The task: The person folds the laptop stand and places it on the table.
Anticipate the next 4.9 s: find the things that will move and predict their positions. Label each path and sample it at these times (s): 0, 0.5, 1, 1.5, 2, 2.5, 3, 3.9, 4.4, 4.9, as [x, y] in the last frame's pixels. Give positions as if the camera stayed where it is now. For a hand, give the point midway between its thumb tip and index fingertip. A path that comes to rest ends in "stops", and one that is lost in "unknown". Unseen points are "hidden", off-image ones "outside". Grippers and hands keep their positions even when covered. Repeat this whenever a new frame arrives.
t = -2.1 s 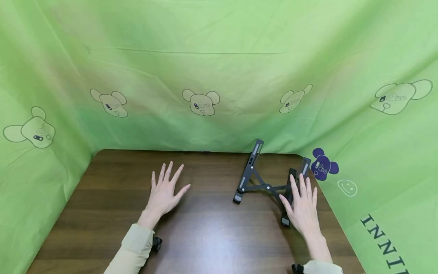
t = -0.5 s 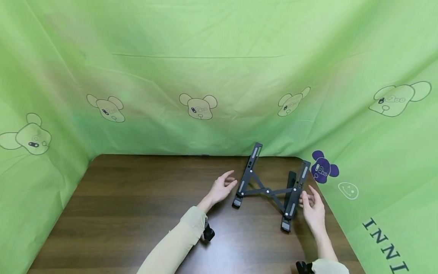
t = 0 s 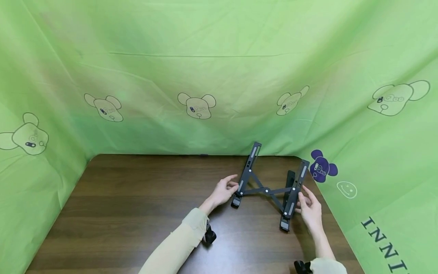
black folding laptop stand: [267, 191] [266, 191] [265, 193] [264, 193] [264, 194] [262, 195] [258, 197] [241, 197] [236, 197] [235, 198]
left hand: [249, 181] [251, 181] [250, 182] [255, 174] [255, 172] [252, 171] [248, 173] [229, 175] [223, 177] [223, 176]
right hand: [313, 190] [310, 193] [309, 193] [308, 194] [309, 193] [306, 193] [303, 192] [283, 187] [275, 184] [274, 183]

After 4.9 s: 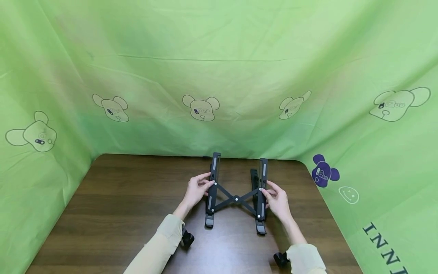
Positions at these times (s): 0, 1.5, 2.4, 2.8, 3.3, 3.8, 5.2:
black folding laptop stand: [237, 199] [234, 198] [234, 197] [233, 196] [232, 194] [232, 193] [227, 188]
right hand: [275, 186] [271, 185] [270, 184] [270, 184] [268, 184] [266, 184] [254, 183]

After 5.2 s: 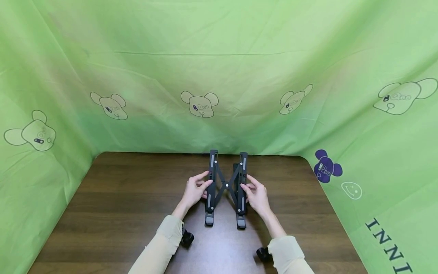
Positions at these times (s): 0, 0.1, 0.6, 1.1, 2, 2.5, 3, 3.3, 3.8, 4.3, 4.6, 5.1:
black folding laptop stand: [227, 185] [226, 185] [224, 184] [222, 183] [219, 182] stops
left hand: [222, 176] [222, 176] [222, 176] [222, 176] [222, 176] [222, 176] [221, 176] [221, 187] [221, 198] [220, 199] [219, 198] [217, 196]
right hand: [255, 180] [254, 180] [249, 180] [245, 180] [237, 179] [233, 179] [233, 179] [240, 170] [240, 161] [236, 163] [237, 163] [239, 165]

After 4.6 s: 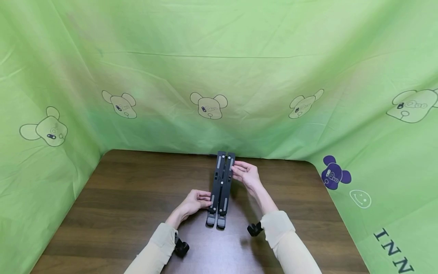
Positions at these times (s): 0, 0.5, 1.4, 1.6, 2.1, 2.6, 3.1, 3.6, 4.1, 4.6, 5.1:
left hand: [225, 200] [222, 198] [220, 194] [219, 194] [218, 192] [218, 191] [218, 189] [218, 189] [217, 190] [216, 189] [202, 189]
right hand: [243, 165] [245, 168] [248, 170] [248, 170] [249, 171] [249, 171] [249, 172] [248, 172] [248, 173] [249, 175] [256, 167]

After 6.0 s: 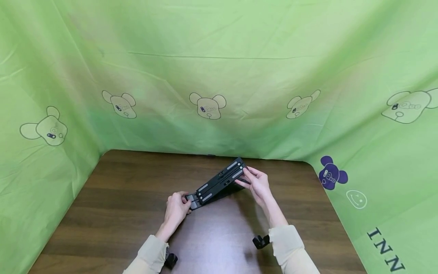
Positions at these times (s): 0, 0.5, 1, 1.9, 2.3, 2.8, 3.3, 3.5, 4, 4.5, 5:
left hand: [200, 198] [199, 192] [198, 188] [198, 185] [198, 183] [199, 181] [201, 180] [202, 179] [204, 180] [213, 195] [216, 198]
right hand: [253, 168] [254, 171] [254, 172] [254, 172] [254, 174] [253, 182] [250, 185] [249, 186] [248, 189] [254, 192] [250, 200]

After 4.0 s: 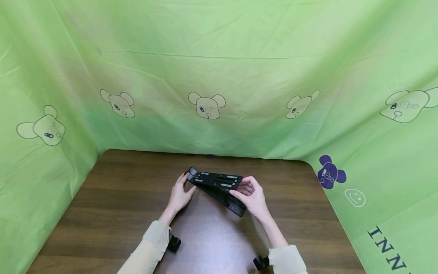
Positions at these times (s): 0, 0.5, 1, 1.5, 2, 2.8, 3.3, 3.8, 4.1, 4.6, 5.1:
left hand: [204, 180] [212, 195] [215, 198] [218, 195] [219, 194] stops
right hand: [247, 188] [253, 191] [249, 200] [248, 201] [246, 204] [244, 207] [243, 209] [240, 212] [238, 213] [236, 214] [235, 214]

